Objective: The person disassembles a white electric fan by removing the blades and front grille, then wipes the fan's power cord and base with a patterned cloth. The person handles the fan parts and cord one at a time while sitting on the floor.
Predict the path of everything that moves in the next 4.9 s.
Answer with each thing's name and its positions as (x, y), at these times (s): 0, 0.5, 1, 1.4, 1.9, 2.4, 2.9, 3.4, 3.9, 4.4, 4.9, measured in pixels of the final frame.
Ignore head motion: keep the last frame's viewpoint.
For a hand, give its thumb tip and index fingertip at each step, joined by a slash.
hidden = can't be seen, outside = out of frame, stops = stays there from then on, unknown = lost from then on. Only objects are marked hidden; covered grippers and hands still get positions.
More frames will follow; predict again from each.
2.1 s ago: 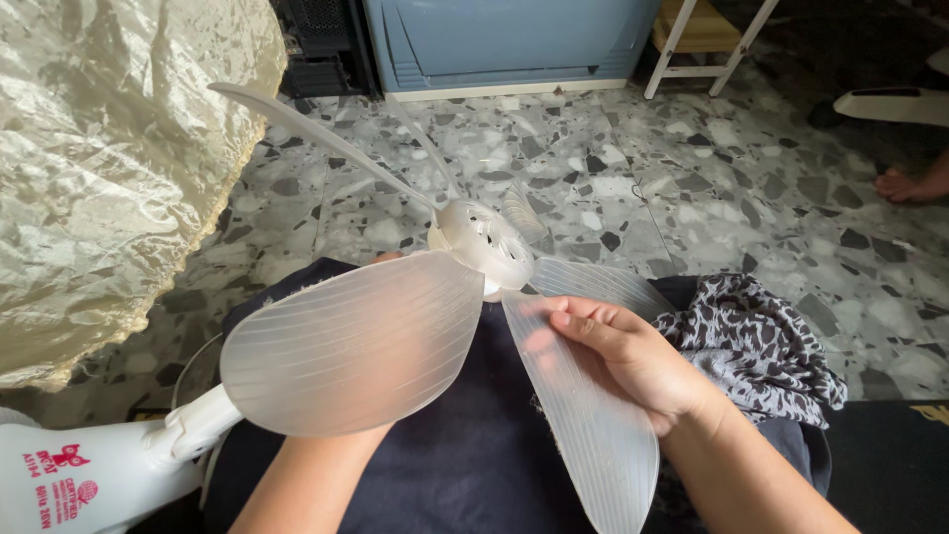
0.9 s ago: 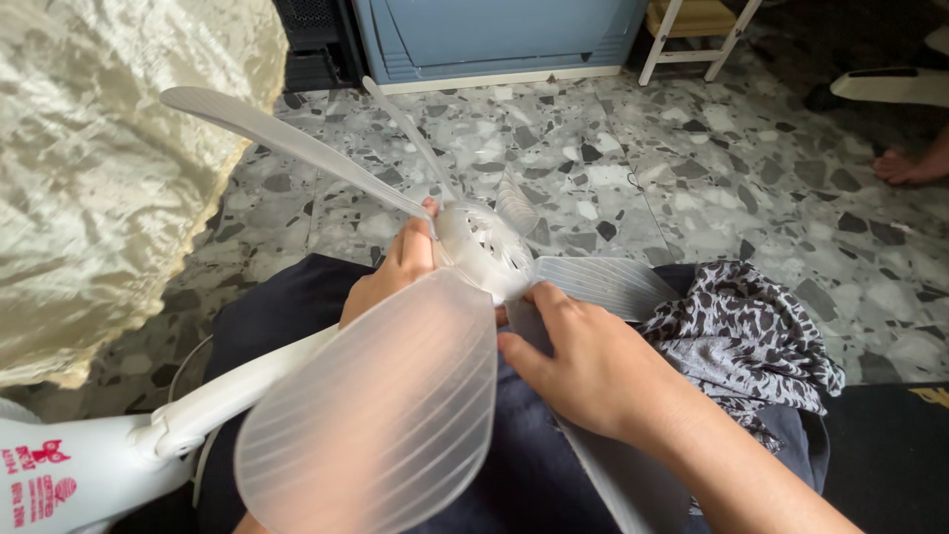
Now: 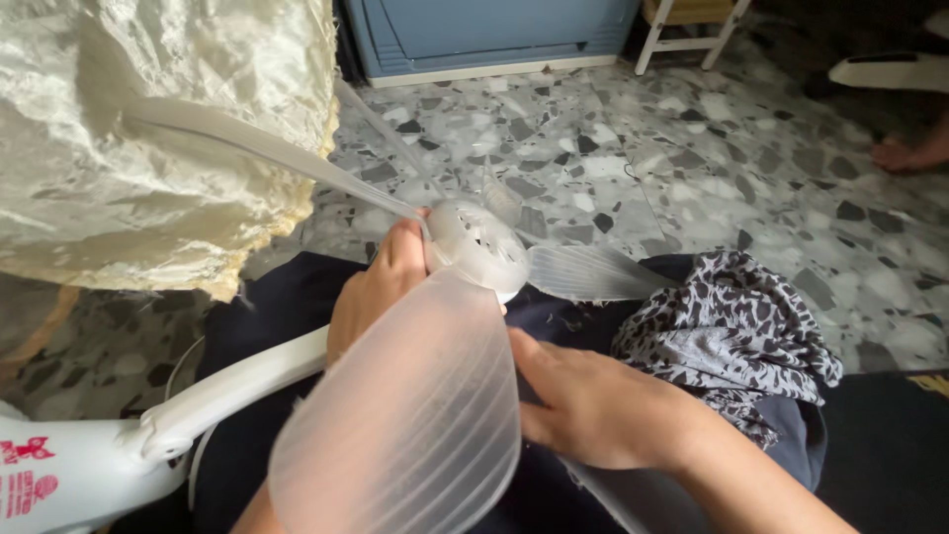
white electric fan body: (457, 260) (451, 260) (447, 247) (438, 245) (449, 260) (459, 275) (463, 265) (467, 259) (466, 262) (451, 246) (418, 227)
translucent fan blade: (623, 478) (593, 457) (578, 441) stops
translucent fan blade: (593, 273) (585, 273) (556, 264) (535, 259) (551, 298) (627, 402) (638, 430) (573, 367) (578, 411) (607, 476) (607, 476)
translucent fan blade: (503, 203) (495, 201) (513, 170) (511, 184) (551, 227) (556, 257) (560, 261) (561, 256) (560, 261) (550, 261) (540, 244)
translucent fan blade: (383, 133) (373, 135) (393, 95) (392, 126) (452, 161) (471, 184) (479, 178) (486, 174) (486, 176) (503, 150) (511, 152)
translucent fan blade: (267, 148) (261, 152) (229, 121) (255, 130) (320, 132) (355, 145) (362, 121) (373, 120) (374, 124) (384, 78) (390, 87)
translucent fan blade: (403, 408) (401, 413) (311, 409) (262, 366) (188, 269) (240, 239) (246, 211) (259, 206) (259, 202) (200, 152) (223, 91)
left hand: (445, 340)/(429, 291) (447, 338)/(423, 282) (440, 325)/(404, 260) (440, 285)/(400, 218) (520, 309)/(403, 209) (520, 320)/(418, 227) (522, 307)/(423, 213) (525, 305)/(432, 211) (519, 306)/(432, 212) (494, 306)/(428, 179) (434, 233)/(377, 175)
right hand: (492, 409)/(484, 327) (509, 364)/(530, 296) (531, 305)/(555, 199) (514, 281)/(535, 243) (519, 322)/(546, 294) (518, 337)/(549, 318) (496, 370)/(497, 326) (610, 254)/(601, 266) (590, 291)/(584, 295) (539, 291)/(529, 223) (517, 273)/(513, 204)

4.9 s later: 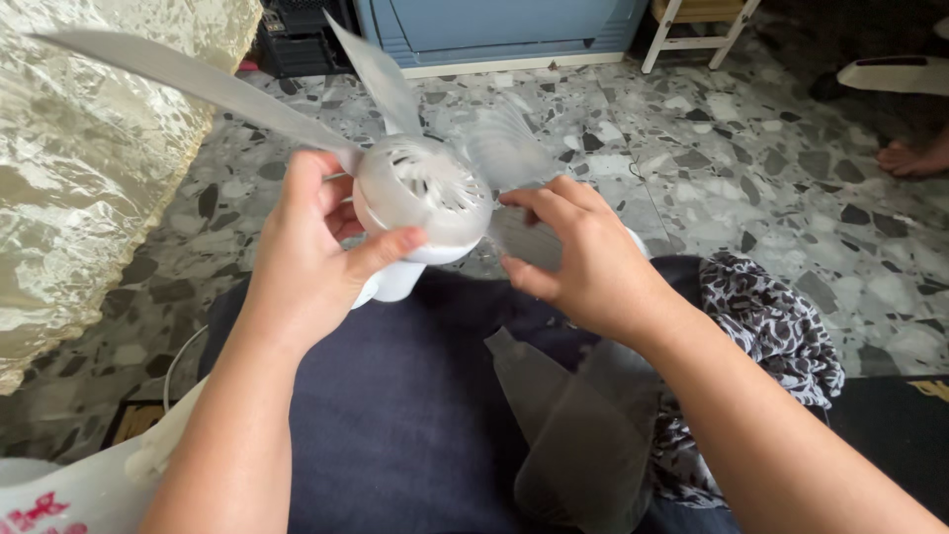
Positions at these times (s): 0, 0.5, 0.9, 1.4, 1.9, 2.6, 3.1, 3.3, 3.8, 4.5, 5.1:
white electric fan body: (408, 223) (449, 243) (452, 246) (454, 248) (446, 241) (450, 243) (449, 247) (451, 248) (447, 249) (455, 253) (478, 277)
translucent fan blade: (589, 438) (589, 438) (589, 438) (589, 438) (589, 438) (589, 438) (589, 438) (589, 438) (589, 438) (540, 462) (519, 431)
translucent fan blade: (534, 240) (523, 289) (517, 295) (515, 298) (520, 317) (593, 381) (528, 354) (494, 357) (499, 391) (499, 391) hidden
translucent fan blade: (504, 145) (545, 229) (543, 237) (545, 245) (536, 243) (527, 249) (534, 253) (533, 253) (538, 265) (547, 266) (547, 269)
translucent fan blade: (378, 77) (465, 149) (464, 157) (472, 166) (459, 177) (479, 173) (476, 179) (474, 180) (471, 179) (478, 179) (498, 183)
translucent fan blade: (200, 82) (331, 91) (335, 94) (348, 104) (354, 103) (361, 101) (360, 108) (358, 109) (356, 109) (366, 106) (406, 105)
left hand: (424, 229)/(366, 169) (507, 281)/(391, 133) (505, 276)/(419, 177) (503, 268)/(421, 181) (501, 262)/(418, 185) (496, 265)/(423, 181) (496, 268)/(421, 182) (495, 270)/(420, 184) (495, 271)/(418, 185) (497, 274)/(424, 183) (522, 320)/(455, 208)
right hand: (510, 270)/(506, 199) (483, 309)/(519, 276) (496, 311)/(526, 286) (495, 303)/(528, 283) (507, 348)/(524, 261) (579, 258)/(561, 249) (615, 249)/(601, 252) (587, 268)/(573, 269) (583, 388)/(577, 344) (606, 386)/(599, 384) (546, 295)/(526, 228)

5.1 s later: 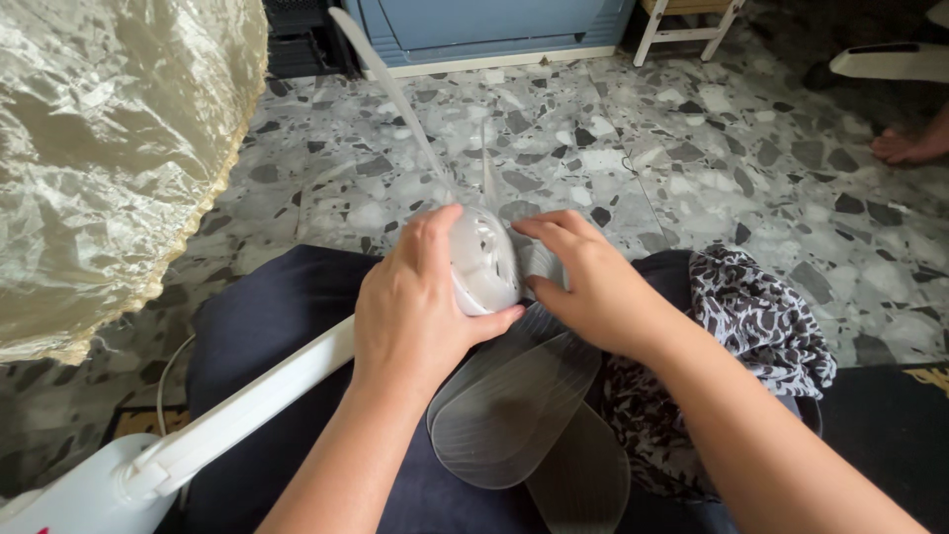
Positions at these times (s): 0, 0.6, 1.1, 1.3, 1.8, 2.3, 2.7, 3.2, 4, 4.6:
white electric fan body: (472, 270) (459, 258) (401, 223) (390, 209) (423, 232) (448, 260) (448, 264) (456, 265) (446, 257) (457, 263)
translucent fan blade: (540, 261) (526, 255) (601, 228) (610, 220) (571, 285) (623, 415) (622, 411) (607, 422) (596, 381) (542, 340)
translucent fan blade: (489, 175) (492, 155) (476, 132) (471, 126) (507, 192) (538, 248) (537, 254) (545, 259) (533, 257) (535, 257)
translucent fan blade: (394, 98) (367, 88) (331, 84) (331, 88) (421, 151) (456, 175) (452, 192) (463, 199) (450, 192) (459, 194)
left hand: (516, 312)/(447, 201) (507, 298)/(419, 187) (454, 249)/(345, 159) (425, 218)/(320, 133) (485, 257)/(367, 159) (495, 286)/(409, 193) (500, 285)/(413, 200) (504, 292)/(424, 209) (495, 275)/(408, 201) (506, 292)/(417, 208)
right hand: (539, 287)/(518, 220) (514, 281)/(510, 217) (489, 242)/(481, 189) (471, 229)/(470, 174) (482, 276)/(502, 244) (496, 317)/(518, 246) (509, 324)/(523, 236) (512, 325)/(537, 248) (567, 280)/(561, 288) (625, 250)/(610, 257)

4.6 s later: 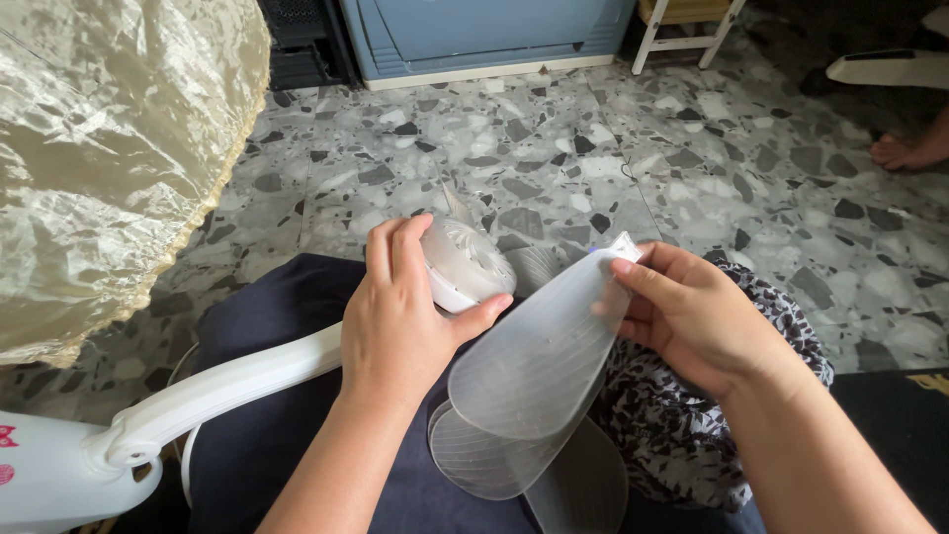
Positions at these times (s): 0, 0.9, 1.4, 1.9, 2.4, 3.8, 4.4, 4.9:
white electric fan body: (457, 274) (380, 356) (385, 272) (411, 272) (427, 275) (436, 282) (433, 280) (378, 267)
translucent fan blade: (537, 353) (496, 438) stops
translucent fan blade: (534, 267) (551, 300) (604, 319) (581, 351) (582, 377) (584, 400) (555, 427) (515, 344)
translucent fan blade: (458, 206) (498, 192) (558, 152) (584, 204) (593, 243) (598, 255) (593, 249) (594, 243)
left hand: (506, 302)/(417, 220) (389, 378)/(411, 307) (390, 275)/(394, 261) (438, 329)/(409, 244) (496, 328)/(397, 229) (495, 345)/(436, 262) (496, 341)/(439, 260) (492, 334)/(438, 258)
right hand: (623, 259)/(609, 267) (538, 334)/(511, 263) (511, 348)/(536, 287) (501, 353)/(534, 316) (496, 357)/(529, 299) (514, 376)/(542, 296) (621, 280)/(596, 294) (644, 273)/(616, 281)

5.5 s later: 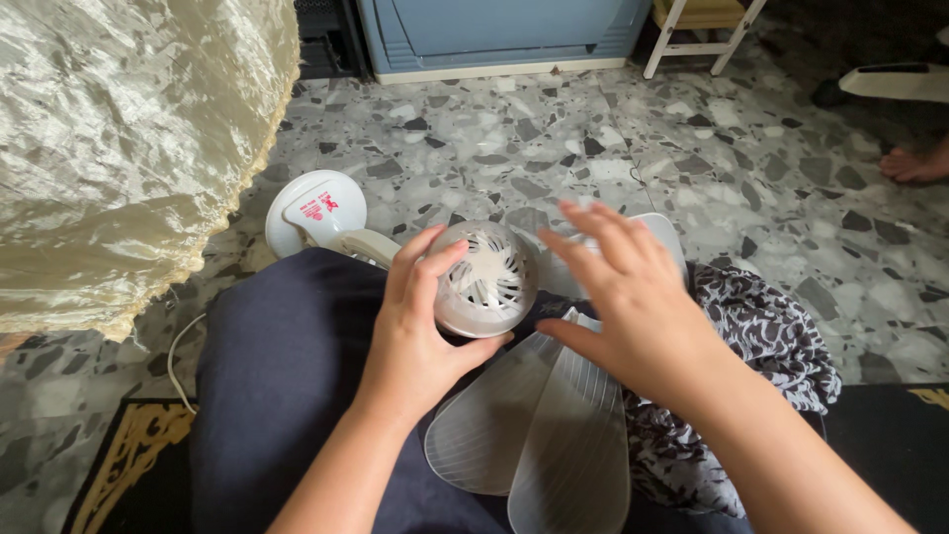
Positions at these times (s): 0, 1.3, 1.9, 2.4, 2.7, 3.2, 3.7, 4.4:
white electric fan body: (445, 271) (442, 270) (441, 261) (441, 258) (445, 262) (443, 266) (476, 219) (496, 192)
translucent fan blade: (615, 255) (661, 306) (659, 253) (559, 331) (556, 427) (533, 440) (578, 434) (578, 434)
left hand: (502, 338)/(459, 244) (508, 335)/(430, 232) (507, 323)/(426, 215) (504, 314)/(425, 216) (510, 326)/(431, 211) (511, 332)/(431, 214) (543, 271)/(440, 153) (440, 249)/(408, 165)
right hand: (542, 327)/(545, 226) (527, 331)/(523, 225) (680, 121)/(683, 148) (667, 217)/(651, 243) (588, 307)/(586, 321) (553, 330)/(588, 279) (501, 298)/(509, 233) (577, 218)/(566, 209)

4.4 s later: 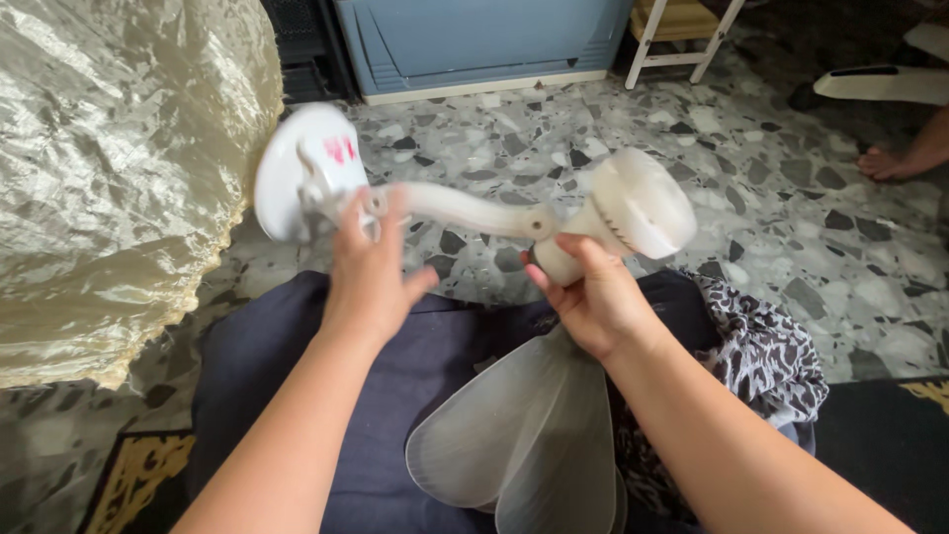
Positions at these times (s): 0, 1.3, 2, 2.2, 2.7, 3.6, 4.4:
white electric fan body: (482, 215) (451, 210) (551, 208) (515, 275) (482, 309) (441, 317) (507, 268)
white power cord: hidden hidden hidden hidden (400, 193) (566, 240) (704, 150)
left hand: (430, 274)/(394, 194) (335, 187)/(352, 182) (431, 248)/(470, 282) (470, 251)/(507, 252) (445, 206)/(456, 207) (535, 296)/(545, 261) (549, 371)/(531, 257)
right hand: (562, 237)/(551, 229) (623, 207)/(566, 231) (593, 242)/(569, 212) (555, 303)/(541, 250) (515, 357)/(522, 278) (583, 203)/(578, 171) (881, 116)/(879, 113)

